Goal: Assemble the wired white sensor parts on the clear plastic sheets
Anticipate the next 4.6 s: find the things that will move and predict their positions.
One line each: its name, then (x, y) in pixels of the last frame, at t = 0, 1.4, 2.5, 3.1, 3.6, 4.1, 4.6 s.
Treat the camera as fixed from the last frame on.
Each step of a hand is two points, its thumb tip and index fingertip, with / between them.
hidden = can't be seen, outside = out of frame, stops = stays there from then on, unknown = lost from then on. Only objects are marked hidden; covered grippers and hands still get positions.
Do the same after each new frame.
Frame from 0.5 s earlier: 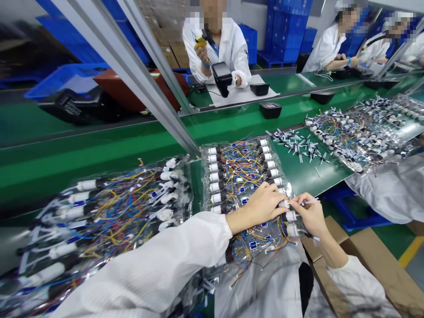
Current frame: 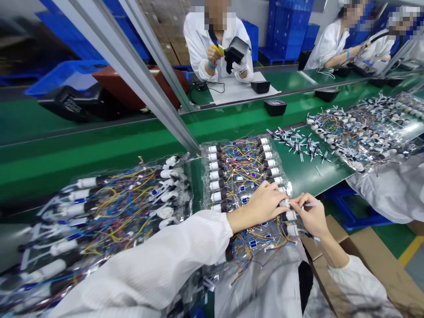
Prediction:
black connector with white tubes: (304, 204) (302, 213) stops
black connector with white tubes: hidden (313, 173) (303, 180) (295, 190) stops
left hand: (290, 211)/(287, 202) (287, 202)/(285, 192) (285, 199)/(282, 191) stops
right hand: (292, 204)/(300, 208) (307, 163)/(307, 165) (293, 183)/(291, 181) (287, 191)/(289, 191) stops

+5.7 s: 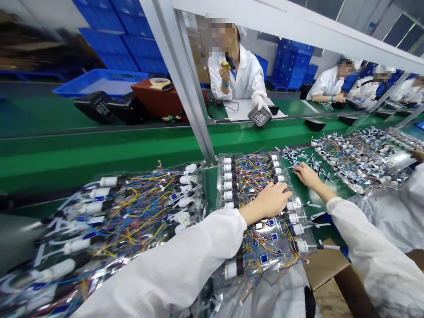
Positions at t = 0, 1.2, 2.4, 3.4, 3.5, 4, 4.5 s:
black connector with white tubes: (295, 170) (301, 194) (300, 196) (301, 196) (301, 196) (304, 197) (304, 197)
left hand: (288, 201)/(290, 197) (291, 200)/(289, 195) (291, 201)/(291, 194) (292, 202)/(286, 199) (292, 202)/(286, 199) (284, 189)/(284, 192) (289, 195)/(289, 186)
right hand: (295, 172)/(294, 171) (294, 195)/(293, 195) (293, 196)/(293, 200) (292, 196)/(295, 199) (292, 196)/(295, 199) (306, 186)/(305, 185) (293, 176)/(295, 173)

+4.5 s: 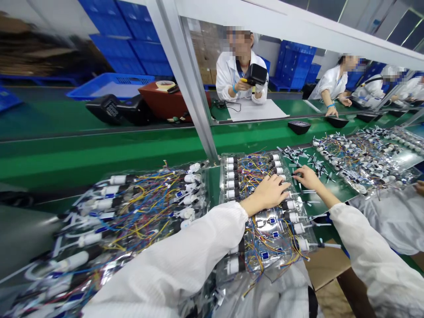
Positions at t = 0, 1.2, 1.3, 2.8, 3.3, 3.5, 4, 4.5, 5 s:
black connector with white tubes: (295, 174) (296, 176) (298, 179) (295, 185) (295, 184) (295, 183) (300, 188) stops
left hand: (290, 194)/(290, 185) (287, 190)/(287, 183) (287, 189)/(287, 182) (286, 190)/(285, 185) (287, 190)/(286, 184) (286, 190)/(286, 184) (289, 190)/(288, 186) (284, 182)/(286, 179) (284, 182)/(283, 177)
right hand: (295, 175)/(297, 173) (291, 175)/(292, 176) (291, 179)/(293, 179) (287, 185)/(288, 187) (288, 185)/(289, 184) (288, 184)/(289, 184) (306, 181)/(299, 180) (298, 178)/(295, 176) (308, 176)/(305, 175)

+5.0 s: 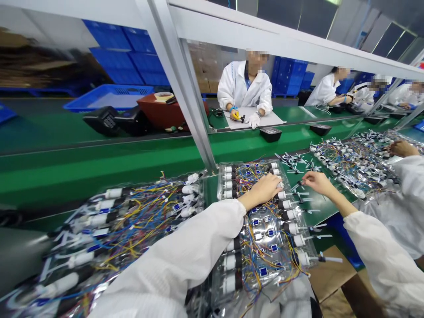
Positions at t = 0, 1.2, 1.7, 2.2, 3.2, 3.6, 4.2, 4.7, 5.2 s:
black connector with white tubes: (302, 182) (292, 182) (291, 183) (291, 185) (292, 187) (293, 183) stops
black connector with white tubes: hidden hidden hidden hidden hidden hidden (299, 172) (305, 163) (289, 169)
left hand: (282, 190)/(282, 184) (284, 190)/(280, 187) (285, 189)/(281, 187) (285, 189)/(281, 188) (285, 191)/(281, 190) (276, 182)/(281, 181) stops
right hand: (307, 182)/(303, 181) (284, 183)/(288, 183) (284, 183)/(289, 185) (282, 184)/(287, 186) (283, 186)/(287, 188) (309, 174)/(302, 175) (303, 175)/(300, 176) (303, 167)/(303, 168) (280, 170)/(283, 170)

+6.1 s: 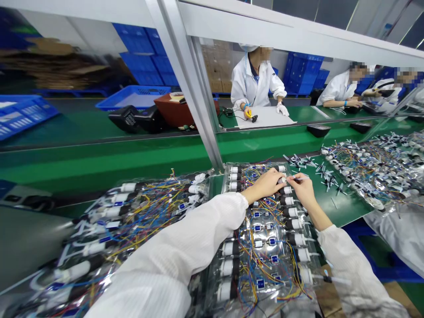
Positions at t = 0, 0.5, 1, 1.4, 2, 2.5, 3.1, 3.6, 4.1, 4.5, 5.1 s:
black connector with white tubes: hidden hidden hidden hidden (309, 176) (309, 176) (307, 172) (291, 165) (292, 173) stops
left hand: (287, 185)/(287, 179) (286, 185)/(286, 181) (287, 186)/(286, 181) (286, 185)/(285, 181) (279, 176)/(285, 175) (284, 178)/(285, 175) stops
right hand: (287, 179)/(290, 180) (286, 179)/(289, 182) (287, 179)/(289, 181) (285, 180)/(288, 181) (307, 173)/(307, 174) (305, 176)/(306, 176) (306, 171)/(308, 172) (283, 166)/(285, 166) (285, 171)/(287, 173) stops

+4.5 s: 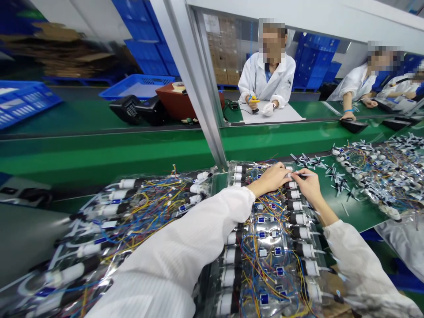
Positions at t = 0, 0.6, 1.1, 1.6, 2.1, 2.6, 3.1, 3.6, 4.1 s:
black connector with white tubes: hidden hidden hidden hidden (315, 175) (324, 172) (322, 190) (337, 176) (299, 159)
left hand: (292, 180)/(291, 176) (292, 180)/(291, 175) (293, 177)/(292, 174) (295, 179)/(294, 170) (296, 179)/(293, 171) (295, 179)/(293, 172) (294, 177)/(292, 170) (287, 171)/(291, 167) (289, 169)/(290, 166)
right hand: (292, 174)/(294, 176) (293, 174)/(295, 176) (296, 175)/(297, 173) (312, 170)/(311, 168) (312, 178)/(313, 177) (323, 174)/(323, 175) (319, 189)/(321, 188) (330, 176)/(335, 173) (300, 159)/(306, 159)

